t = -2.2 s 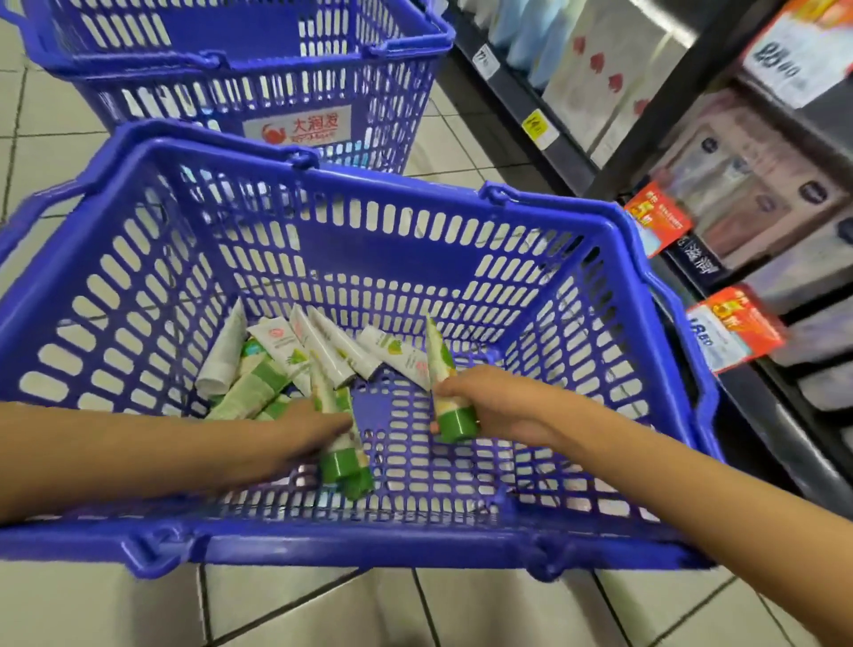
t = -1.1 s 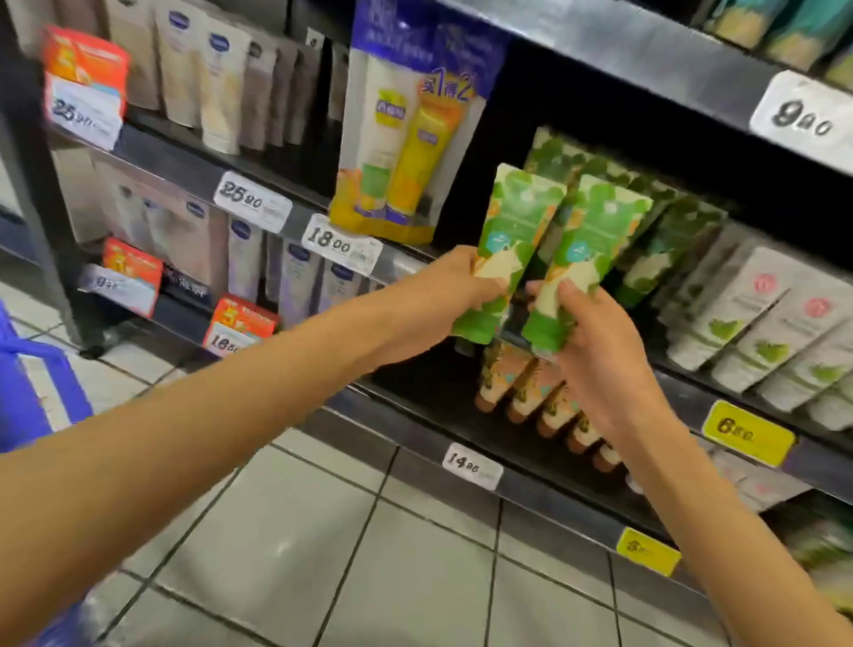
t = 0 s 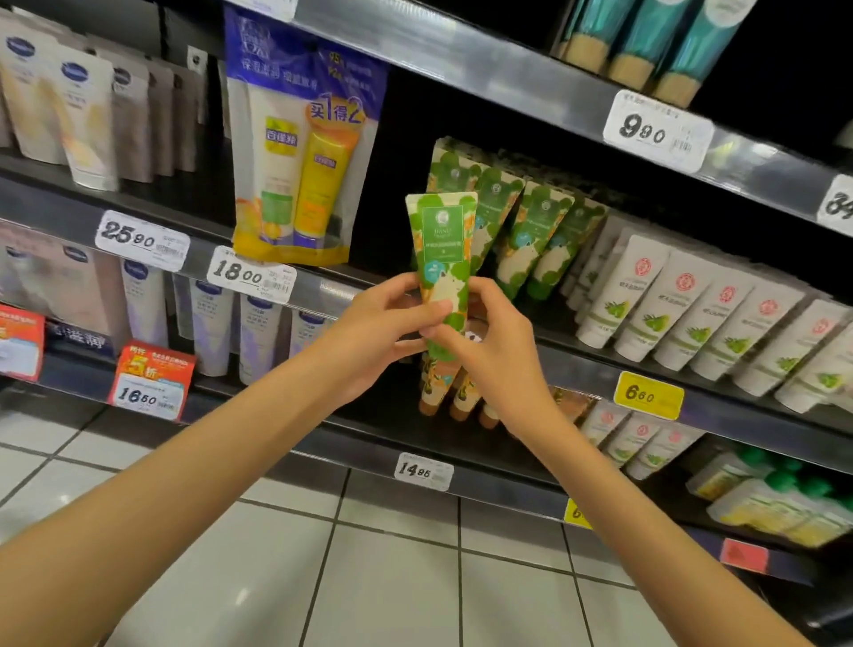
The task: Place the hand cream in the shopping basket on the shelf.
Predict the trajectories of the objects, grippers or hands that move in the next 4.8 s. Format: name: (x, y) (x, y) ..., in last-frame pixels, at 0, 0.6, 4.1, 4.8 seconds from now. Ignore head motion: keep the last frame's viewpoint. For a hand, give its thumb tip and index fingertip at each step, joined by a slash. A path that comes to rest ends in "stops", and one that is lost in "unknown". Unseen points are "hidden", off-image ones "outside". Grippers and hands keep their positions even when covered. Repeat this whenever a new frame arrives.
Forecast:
green hand cream tube: (443, 267) (573, 254) hidden (575, 255)
green hand cream tube: hidden hidden outside (158, 298)
left hand: (450, 307)/(457, 284) (438, 307)/(444, 293) outside (194, 288)/(222, 256)
right hand: (422, 323)/(436, 283) (548, 293)/(569, 281) outside (240, 333)/(206, 320)

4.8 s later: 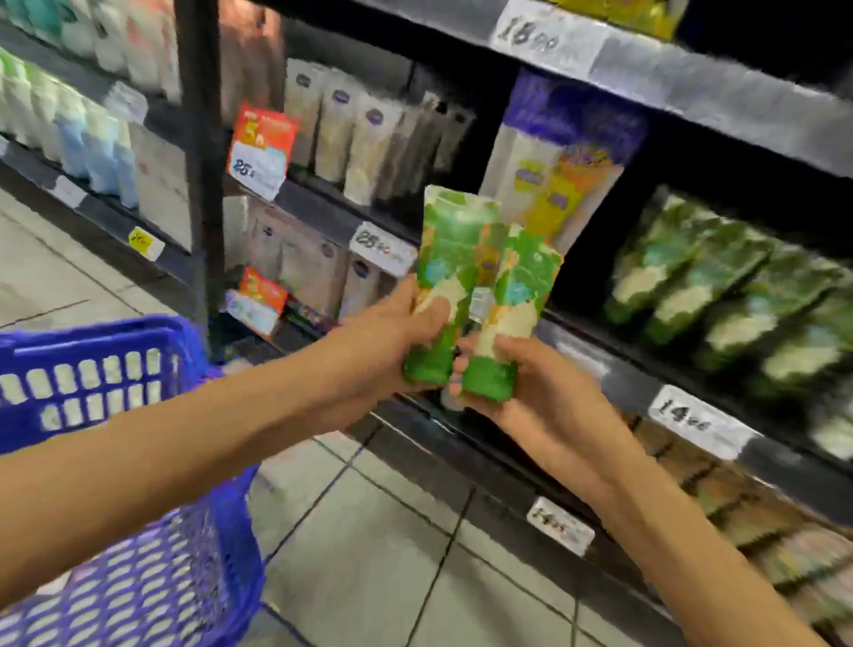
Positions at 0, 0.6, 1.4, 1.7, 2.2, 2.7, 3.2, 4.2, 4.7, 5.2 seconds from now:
green hand cream tube: (510, 313) (769, 308) (664, 281) stops
green hand cream tube: (444, 287) (592, 271) (559, 290) (633, 293) (736, 299) (722, 304) stops
white hand cream tube: outside outside outside outside outside outside outside outside (96, 400) (695, 419)
white hand cream tube: outside outside outside outside outside outside outside outside outside (570, 295)
left hand: (455, 299)/(474, 275) (581, 313)/(608, 292) (560, 330)/(564, 312) (615, 349)/(626, 319) (595, 356)/(616, 337) (538, 361)/(564, 341) outside outside outside/(16, 390) (586, 328)/(574, 315)
right hand: (492, 347)/(449, 327) (709, 336)/(716, 323) (643, 309)/(682, 294) (573, 360)/(615, 325) (677, 340)/(707, 331) (656, 349)/(693, 321) outside/(13, 478) (14, 580)/(19, 529) (116, 444)/(109, 391) (712, 366)/(669, 364)

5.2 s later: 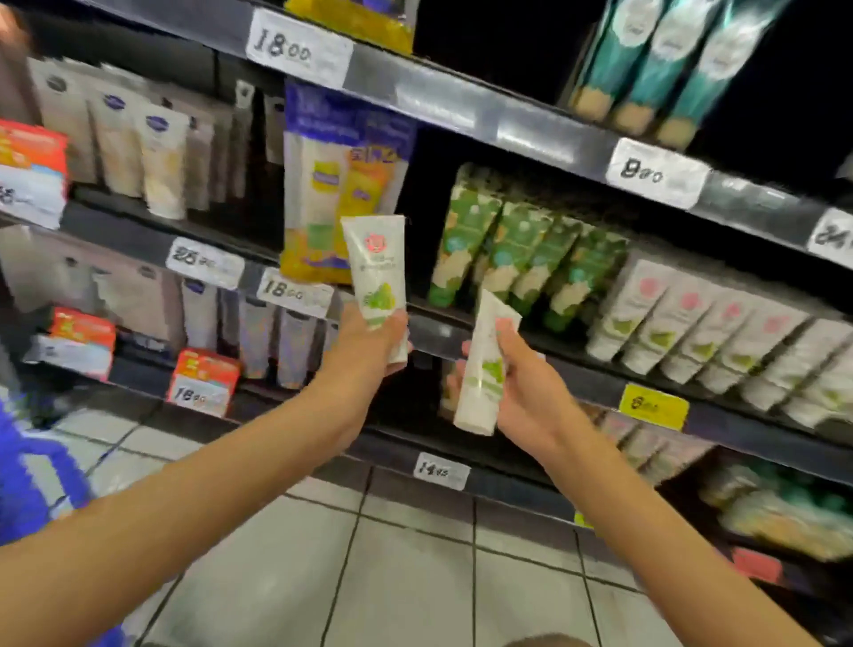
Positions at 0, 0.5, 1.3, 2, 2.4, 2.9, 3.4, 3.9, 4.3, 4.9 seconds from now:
white hand cream tube: (486, 363) (747, 442) (724, 493) (715, 476) stops
white hand cream tube: (378, 283) (566, 344) (584, 476) (595, 481) (612, 491) (631, 458) hidden hidden hidden hidden
white hand cream tube: outside outside outside outside outside outside outside outside outside (95, 377)
left hand: (396, 309)/(389, 298) (567, 373)/(570, 357) (583, 509)/(578, 480) (596, 512)/(592, 486) (597, 515)/(590, 498) (538, 492)/(543, 482) (208, 468)/(230, 442) outside outside (42, 429)/(86, 375)
right hand: (493, 319)/(464, 324) (735, 425)/(711, 410) (693, 495)/(717, 496) (607, 517)/(647, 490) (587, 513)/(611, 492) (599, 471)/(624, 459) (285, 461)/(280, 443) outside outside (82, 444)/(55, 419)

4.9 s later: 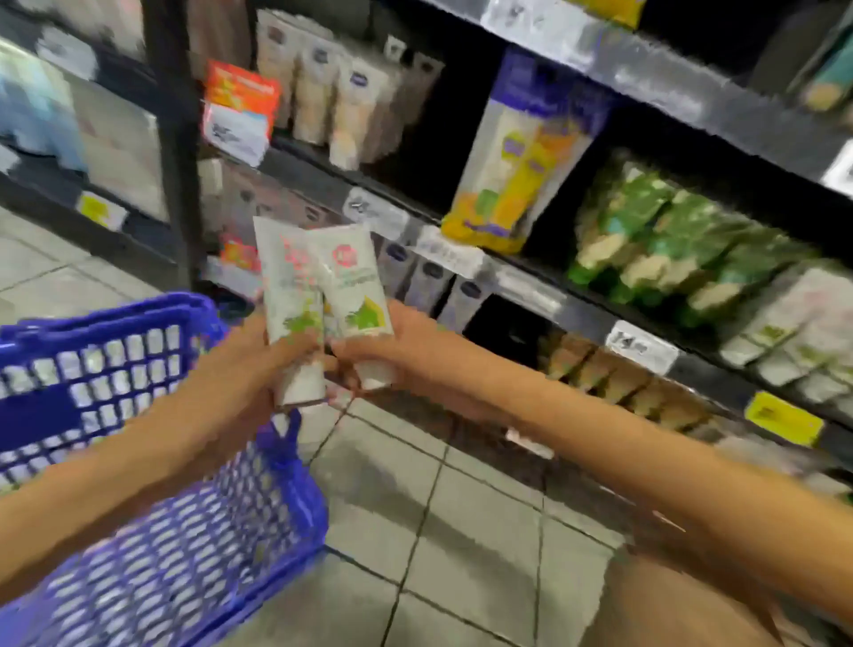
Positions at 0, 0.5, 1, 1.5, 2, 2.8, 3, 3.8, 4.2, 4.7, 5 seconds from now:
white hand cream tube: (356, 302) (775, 474) (799, 510) (770, 488) stops
white hand cream tube: (292, 311) (704, 446) (692, 483) (714, 491) (816, 525) (814, 509) (800, 510) stops
left hand: (323, 335)/(333, 298) (728, 479)/(725, 448) (709, 513)/(693, 484) (729, 518)/(719, 487) (782, 532)/(771, 513) (702, 512)/(708, 501) (614, 461)/(630, 450) outside outside outside outside
right hand: (336, 353)/(313, 329) (746, 484)/(709, 450) (765, 512)/(779, 506) (759, 510)/(799, 505) (777, 530)/(799, 523) (795, 519)/(815, 526) (649, 436)/(653, 433) outside outside outside outside

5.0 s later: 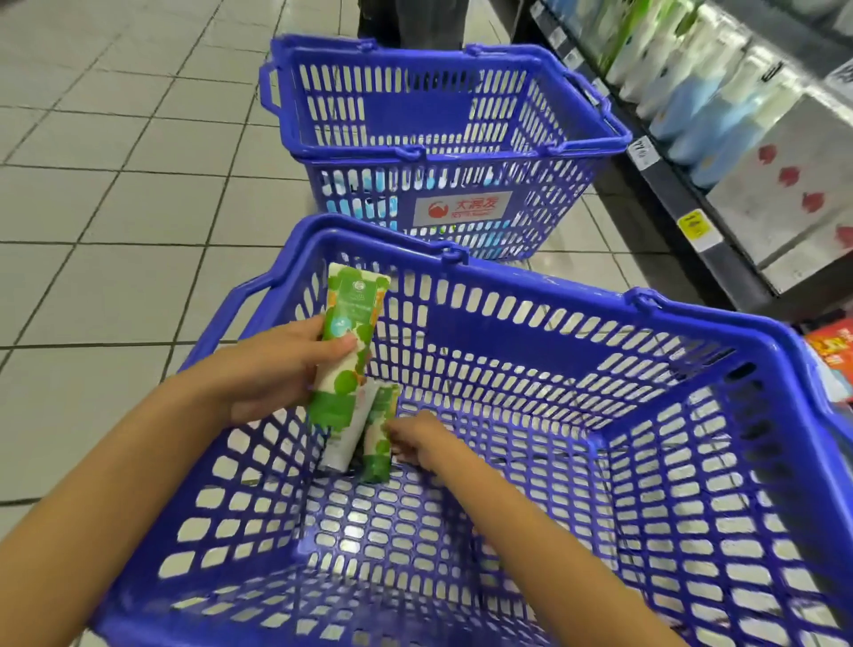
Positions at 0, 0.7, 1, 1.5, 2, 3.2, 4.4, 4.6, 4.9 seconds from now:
green hand cream tube: (345, 347) (335, 349) (339, 344) (596, 429) hidden hidden hidden hidden hidden
green hand cream tube: (378, 432) (361, 442) (369, 436) (690, 446) hidden hidden hidden hidden hidden
left hand: (361, 338)/(380, 328) (355, 344)/(372, 331) (358, 340)/(373, 329) (604, 432)/(618, 409) unknown
right hand: (380, 431)/(393, 432) (336, 429)/(350, 429) (338, 421)/(357, 419) (632, 395)/(616, 403) unknown

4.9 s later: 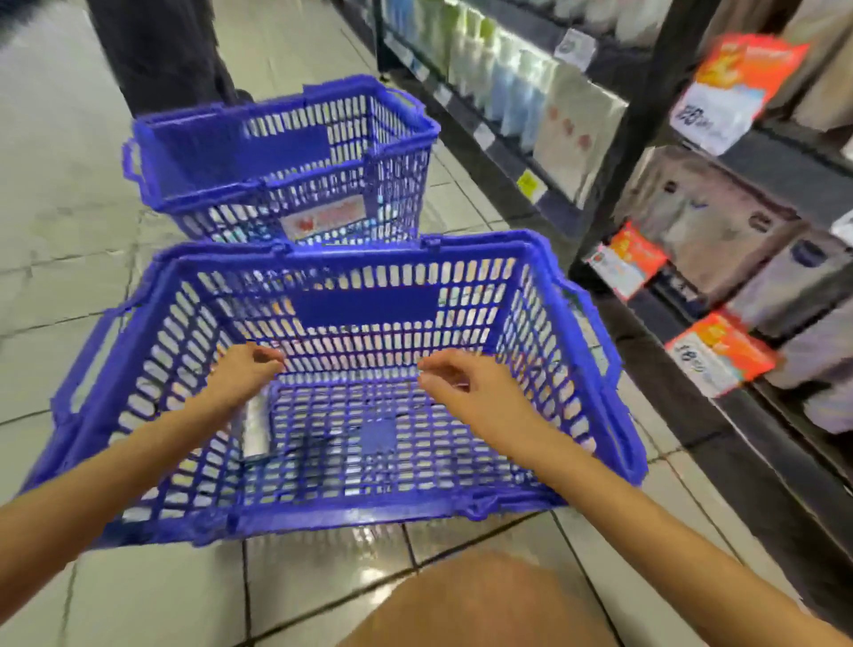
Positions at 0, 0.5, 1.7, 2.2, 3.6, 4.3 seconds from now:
white hand cream tube: (256, 424) (278, 400) hidden hidden hidden hidden
left hand: (289, 369)/(285, 371) (290, 421)/(276, 421) unknown
right hand: (421, 378)/(413, 367) (426, 375)/(421, 367) outside unknown

